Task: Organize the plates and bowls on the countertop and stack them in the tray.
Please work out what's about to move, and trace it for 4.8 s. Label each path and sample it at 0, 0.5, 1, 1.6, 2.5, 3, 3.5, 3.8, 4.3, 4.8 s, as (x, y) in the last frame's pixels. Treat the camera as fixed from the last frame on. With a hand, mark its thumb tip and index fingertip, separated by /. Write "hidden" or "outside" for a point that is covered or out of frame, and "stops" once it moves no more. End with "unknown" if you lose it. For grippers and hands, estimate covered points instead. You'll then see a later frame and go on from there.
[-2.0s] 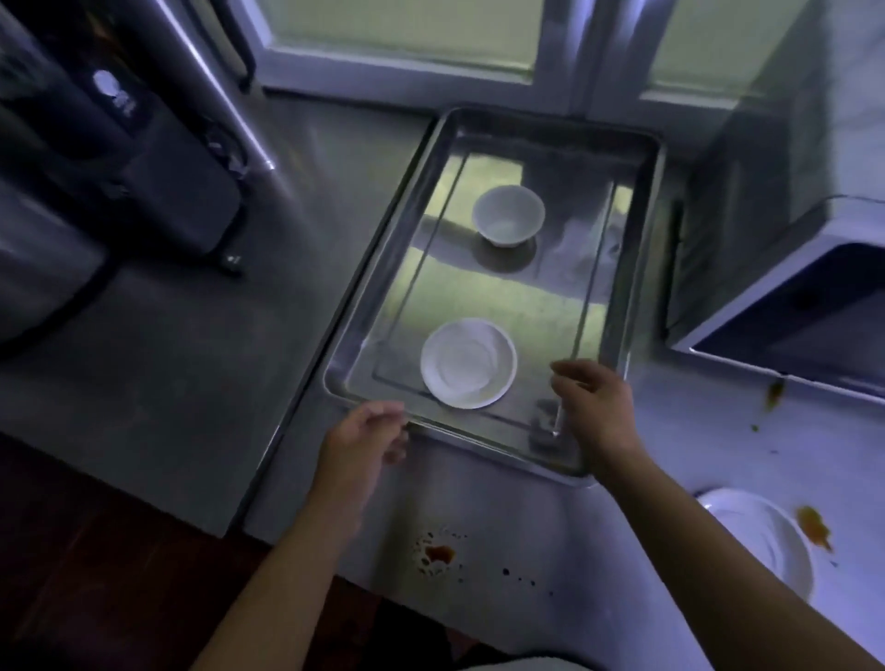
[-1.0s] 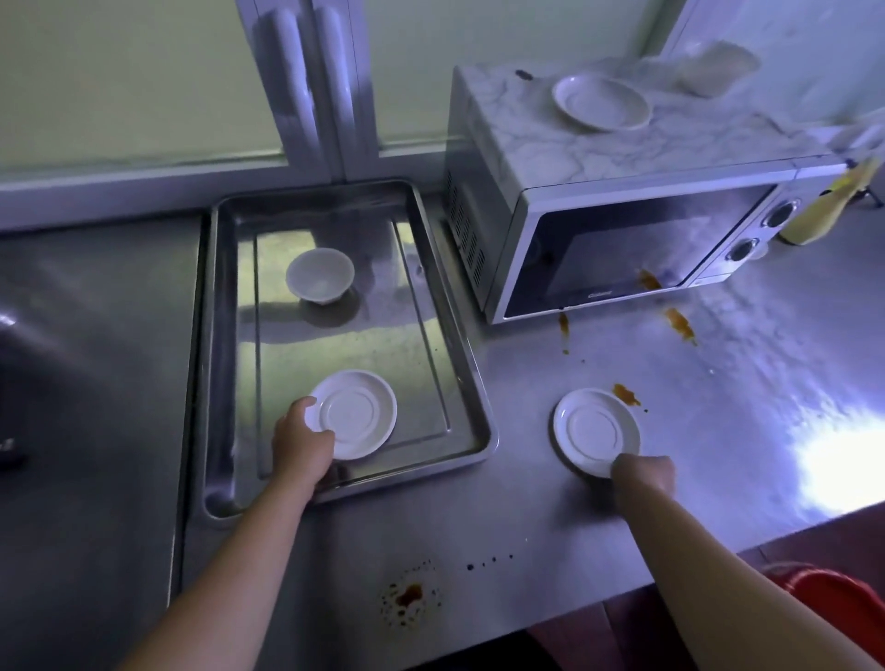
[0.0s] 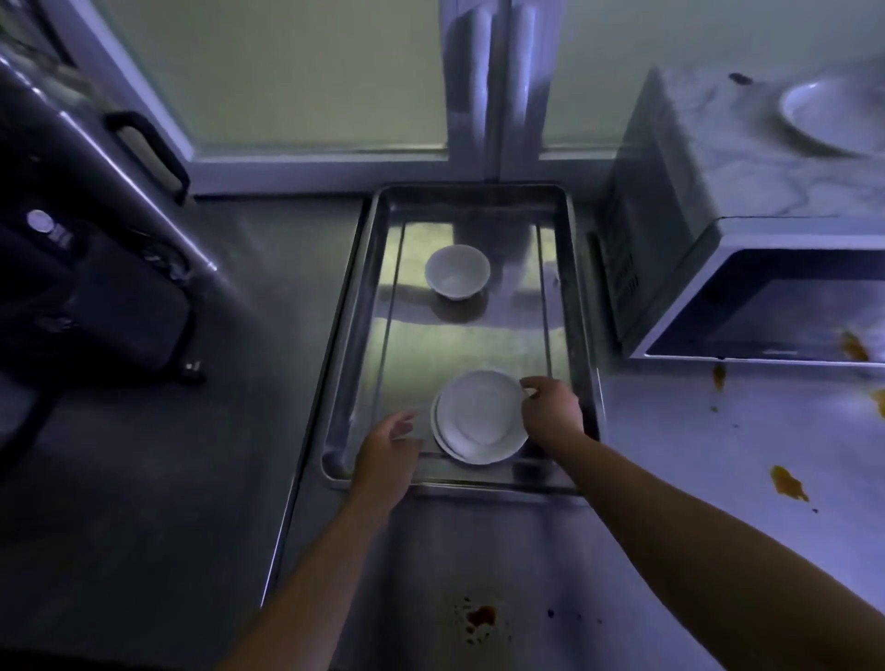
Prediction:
white saucer: (483, 415) (469, 414) (515, 415) (518, 411) (518, 411) (531, 407) stops
white saucer: (843, 115) (843, 115) (843, 115) (843, 115) (843, 115) (843, 115) (843, 115) (843, 115) (820, 128) (806, 152)
small white bowl: (458, 271) (458, 271) (458, 271) (456, 271) (407, 403) stops
left hand: (413, 441)/(414, 417) (436, 409)/(427, 398) (462, 388)/(465, 385) (445, 291)/(436, 296) (386, 421)/(376, 399) (548, 366)/(560, 347) (815, 189)/(843, 155) (876, 143)/(828, 107) (800, 126)/(774, 94) (768, 172)/(790, 126)
right hand: (532, 402)/(517, 381) (453, 455)/(469, 368) (485, 451)/(499, 362) (485, 446)/(504, 356) (479, 445)/(505, 358) (693, 405)/(685, 399) outside outside outside outside

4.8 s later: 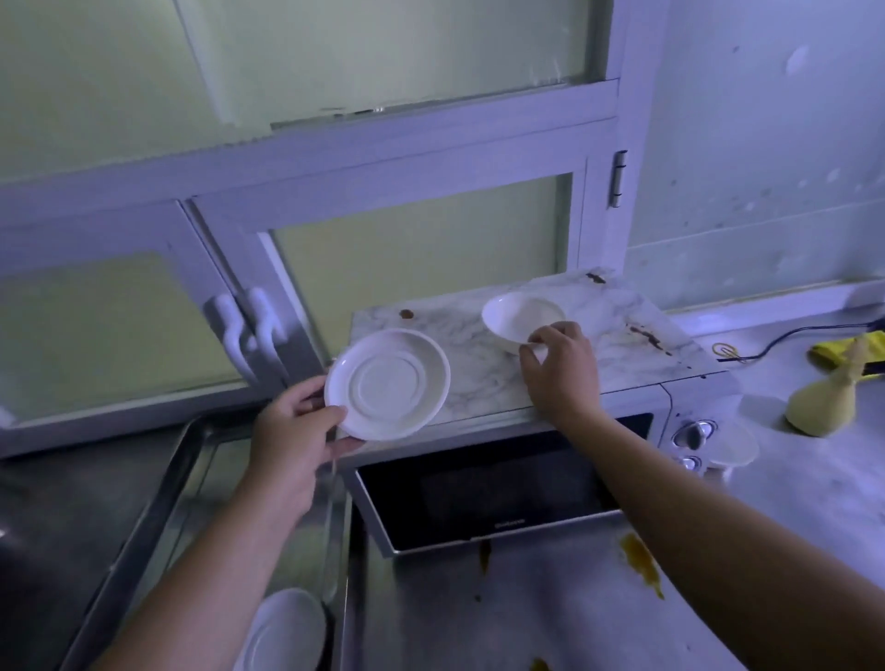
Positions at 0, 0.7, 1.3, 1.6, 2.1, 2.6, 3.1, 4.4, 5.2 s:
white saucer: (387, 383) (227, 667) (254, 657) (249, 657) (249, 657) (249, 657) (249, 657) (261, 651) (257, 635)
small white bowl: (523, 322) (306, 626) outside outside outside (144, 670) outside outside outside
left hand: (341, 411)/(338, 380) outside/(156, 660) outside/(226, 649) outside outside/(76, 663) outside/(148, 612) outside/(181, 621) outside/(292, 608) outside
right hand: (527, 347)/(531, 345) outside outside outside outside outside outside outside outside

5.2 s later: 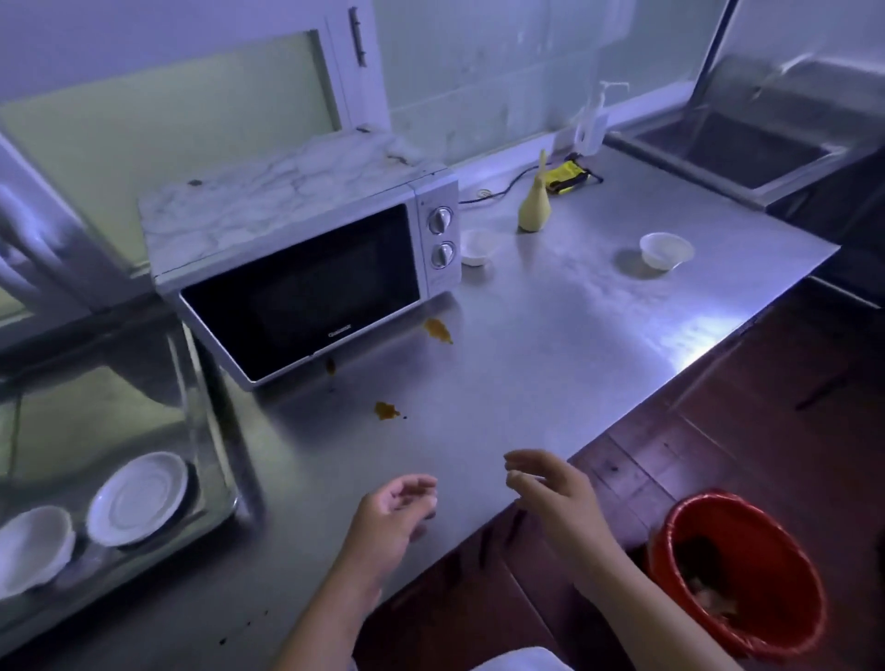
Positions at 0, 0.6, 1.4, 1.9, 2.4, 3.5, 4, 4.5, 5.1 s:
small white bowl: (477, 246) (477, 246) (476, 250) (535, 295) (571, 325) (334, 607) outside outside outside
small white bowl: (665, 250) (665, 250) (659, 244) (655, 252) (642, 340) (446, 487) (289, 531) (182, 503) (105, 550)
left hand: (432, 504)/(437, 492) (554, 360)/(546, 345) (505, 253)/(473, 229) (556, 293)/(533, 273) (561, 336)/(549, 337) outside/(299, 639) outside outside outside
right hand: (511, 480)/(503, 463) (681, 355)/(683, 336) (633, 259)/(649, 224) (637, 264)/(647, 235) (656, 327)/(656, 316) (482, 481)/(465, 473) (326, 515)/(310, 510) (219, 487)/(202, 482) (127, 540)/(121, 529)

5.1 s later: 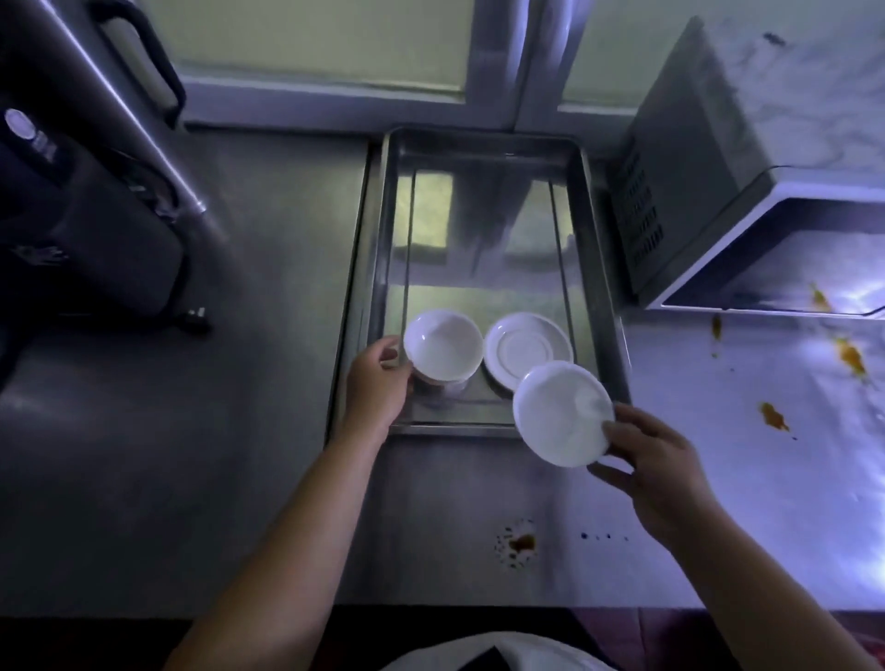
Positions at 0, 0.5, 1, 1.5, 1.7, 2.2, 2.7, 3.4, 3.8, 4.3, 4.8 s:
small white bowl: hidden hidden hidden hidden hidden (457, 499) (472, 515) hidden hidden hidden hidden
small white bowl: (563, 414) (444, 346) (444, 347) (438, 345) (454, 354) (418, 478) (432, 493) (441, 349) stops
left hand: (404, 360)/(402, 336) (365, 444)/(370, 423) (459, 386)/(456, 299) (456, 390)/(465, 312) (459, 410)/(465, 310) (412, 583)/(447, 386) (429, 591)/(463, 412) (460, 392)/(469, 313) (488, 391)/(477, 309) (820, 608)/(837, 574) outside
right hand: (607, 427)/(599, 410) (477, 351)/(477, 343) (561, 484)/(548, 477) (595, 492)/(582, 481) (567, 469)/(559, 459) (457, 492)/(439, 439) (469, 496)/(443, 465) (634, 588)/(610, 570) (721, 632)/(692, 599) outside outside

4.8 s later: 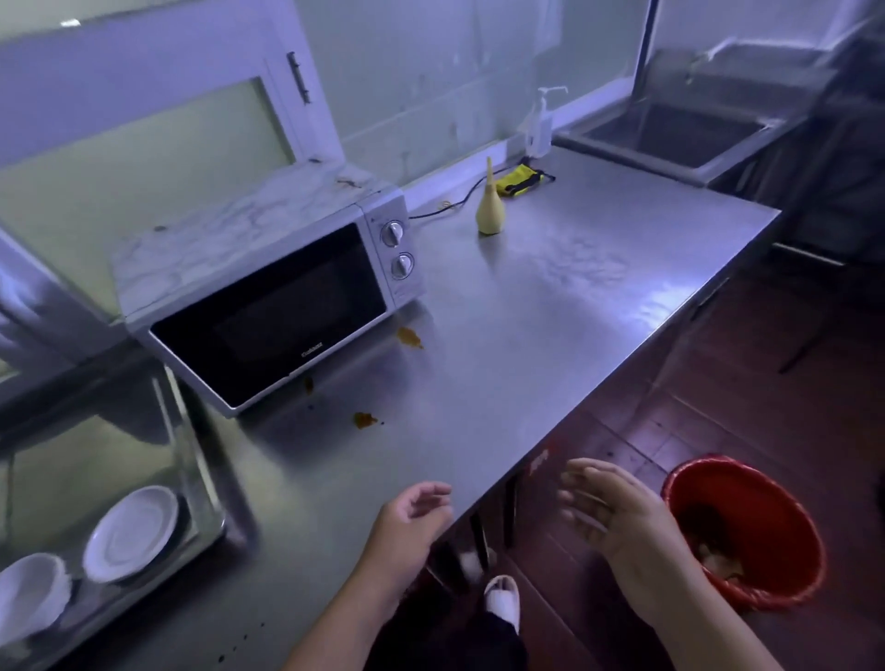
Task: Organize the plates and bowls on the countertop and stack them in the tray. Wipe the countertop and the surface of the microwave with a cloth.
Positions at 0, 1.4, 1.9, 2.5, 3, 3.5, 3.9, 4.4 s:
yellow cloth with black trim: (517, 180) (517, 180) (516, 177) (529, 192) (561, 260) (538, 358) (517, 390) (493, 370)
left hand: (449, 513)/(453, 497) (541, 264)/(506, 261) (536, 265)/(475, 265) (535, 267)/(476, 262) (542, 322)/(533, 309) (526, 365)/(510, 353) (507, 386)/(476, 388) (507, 372)/(458, 363)
right hand: (584, 477)/(566, 468) (568, 206)/(563, 205) (508, 192)/(514, 177) (538, 199)/(531, 203) (575, 264)/(589, 264) (538, 305)/(514, 328) (508, 348)/(492, 384) (487, 334)/(473, 373)

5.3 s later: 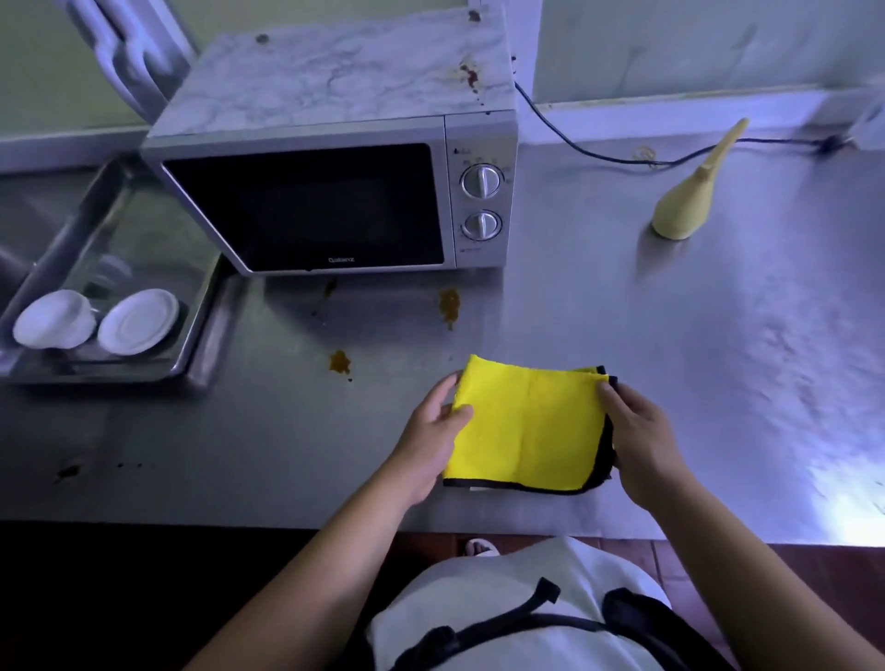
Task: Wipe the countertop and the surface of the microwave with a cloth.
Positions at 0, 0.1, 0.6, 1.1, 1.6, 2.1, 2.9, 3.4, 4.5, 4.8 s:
yellow cloth with black trim: (531, 426) (523, 439) (512, 447) (506, 437) (455, 314) (399, 373) (342, 299) (299, 361) (319, 325) (338, 409)
left hand: (469, 413)/(467, 379) (460, 424)/(454, 386) (319, 457)/(332, 441) (281, 431)/(260, 397) (283, 425)/(267, 395) (275, 410)/(259, 382) stops
right hand: (598, 383)/(584, 388) (587, 390)/(579, 395) (455, 462)/(495, 413) (485, 415)/(510, 389) (440, 297)/(452, 281) (389, 410)/(405, 363) (306, 292)/(318, 276) (320, 410)/(312, 370) (302, 334)/(309, 305) (338, 415)/(369, 378)

